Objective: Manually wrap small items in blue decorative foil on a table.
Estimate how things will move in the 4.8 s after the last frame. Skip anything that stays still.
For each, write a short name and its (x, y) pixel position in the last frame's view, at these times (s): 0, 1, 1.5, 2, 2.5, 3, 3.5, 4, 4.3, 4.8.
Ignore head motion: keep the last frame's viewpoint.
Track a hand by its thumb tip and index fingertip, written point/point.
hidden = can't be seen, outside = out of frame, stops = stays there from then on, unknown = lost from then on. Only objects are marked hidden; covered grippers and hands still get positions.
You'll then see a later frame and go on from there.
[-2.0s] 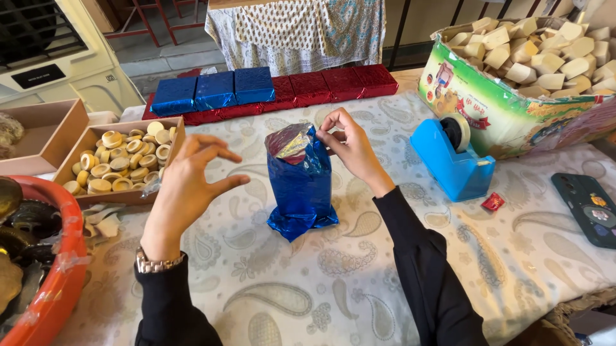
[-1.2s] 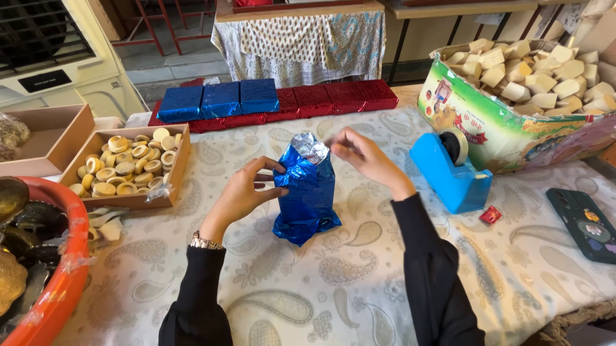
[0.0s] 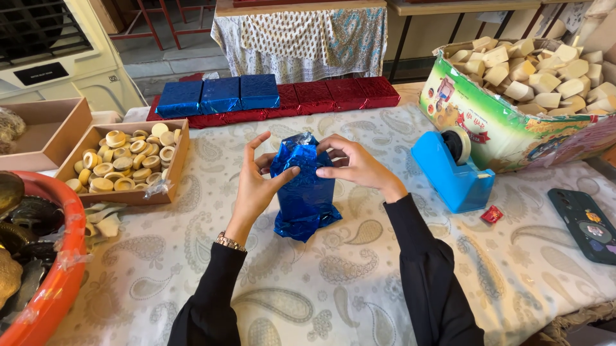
left hand: (297, 172)/(267, 133) (292, 165)/(277, 141) (295, 175)/(293, 165) (296, 177)/(293, 161) (292, 171)/(290, 161) (292, 173)/(290, 157) (292, 171)/(293, 162) (299, 186)/(296, 160) (296, 187)/(301, 171) (290, 182)/(299, 168)

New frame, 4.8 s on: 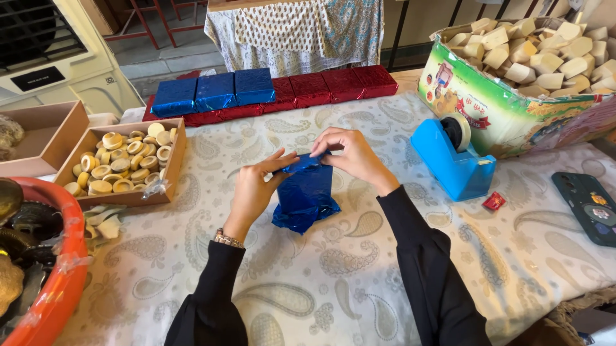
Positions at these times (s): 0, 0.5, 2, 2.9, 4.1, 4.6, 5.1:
box in blue foil wrapping: (304, 189) (305, 188) (306, 181) (301, 173) (300, 176) (299, 183) (299, 183)
left hand: (288, 174)/(296, 159) (289, 171)/(297, 158) (287, 181)/(304, 163) (301, 192)/(321, 175) (299, 201)/(311, 195) (291, 167)/(263, 141) (299, 179)/(270, 142)
right hand: (320, 162)/(314, 157) (322, 163)/(315, 154) (318, 153)/(309, 143) (314, 160)/(307, 147) (314, 160)/(307, 147) (312, 161)/(306, 148) (310, 172)/(303, 148)

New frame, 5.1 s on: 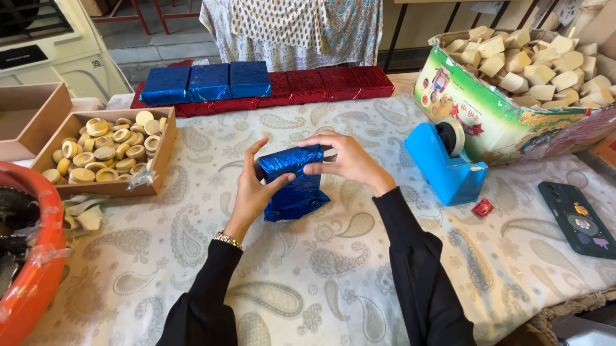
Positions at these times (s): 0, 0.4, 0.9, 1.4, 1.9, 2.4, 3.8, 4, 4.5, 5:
piece of clear tape: hidden hidden hidden hidden hidden hidden (481, 165) (482, 166) (495, 178) (294, 181)
left hand: (293, 178)/(265, 139) (295, 181)/(268, 138) (292, 178)/(278, 148) stops
right hand: (305, 171)/(298, 147) (306, 174)/(300, 145) (308, 173)/(300, 143) (337, 132)/(339, 97) (497, 120)/(501, 117) (465, 157)/(476, 156) (484, 171)/(505, 160) (482, 171)/(501, 169) (485, 177)/(503, 177) (293, 183)/(303, 178)

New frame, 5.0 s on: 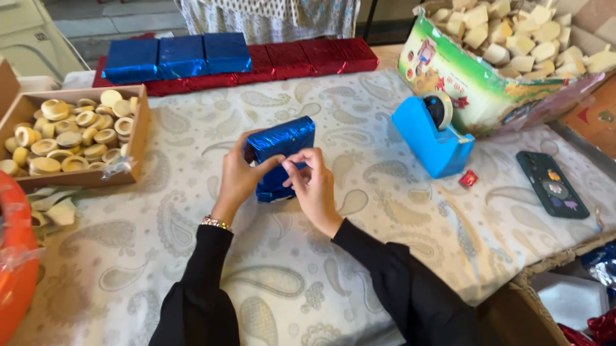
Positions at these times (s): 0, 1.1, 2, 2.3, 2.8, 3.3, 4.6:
box in blue foil wrapping: (281, 154) (281, 154) (247, 136) (277, 126) (306, 123) (295, 147) (295, 147)
left hand: (282, 157)/(265, 131) (282, 157)/(267, 132) (221, 124)/(211, 127) (241, 125)/(224, 129) (283, 152)/(241, 114) (277, 128)/(277, 124) (279, 131)/(264, 96)
right hand: (286, 164)/(297, 159) (288, 162)/(306, 166) (242, 226)/(245, 217) (277, 171)/(272, 162) (329, 144)/(331, 127) (312, 143)/(305, 120) (331, 122)/(331, 116)

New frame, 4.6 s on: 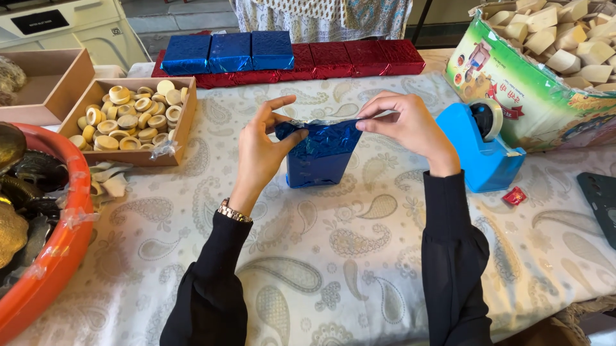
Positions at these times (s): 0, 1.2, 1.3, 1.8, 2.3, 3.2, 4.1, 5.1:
box in blue foil wrapping: (320, 151) (319, 154) (319, 154) (320, 158) (319, 156) (313, 149) (307, 140) (311, 135)
left hand: (305, 134)/(293, 98) (284, 128)/(279, 108) (285, 126)/(280, 107) (294, 126)/(283, 107) (312, 167)/(277, 95) (307, 159)/(283, 99) (304, 151)/(276, 98) (303, 125)/(285, 93)
right hand: (359, 128)/(360, 122) (361, 122)/(357, 112) (362, 120)/(358, 112) (361, 119)/(359, 111) (360, 120)/(358, 111) (353, 119)/(355, 106) (353, 126)/(357, 107) (336, 140)/(344, 126)

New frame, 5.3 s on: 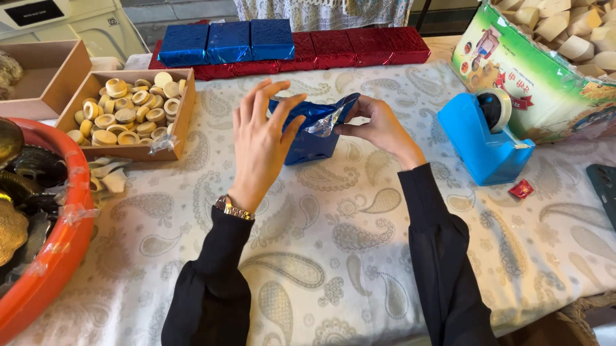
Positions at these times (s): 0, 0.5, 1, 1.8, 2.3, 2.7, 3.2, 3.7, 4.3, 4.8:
left hand: (301, 120)/(300, 96) (306, 128)/(301, 127) (310, 140)/(308, 119) (300, 115)/(299, 102) (304, 117)/(298, 114) (325, 140)/(301, 121) (318, 157)/(312, 149) (305, 122)/(296, 130) (307, 124)/(296, 117) (290, 111)/(289, 108)
right hand: (337, 132)/(344, 118) (340, 133)/(340, 117) (339, 139)/(340, 122) (339, 143)/(331, 118) (336, 142)/(334, 123) (337, 143)/(335, 125) (337, 138)/(339, 122) (338, 139)/(344, 126) (337, 142)/(334, 122) (337, 146)/(334, 127)

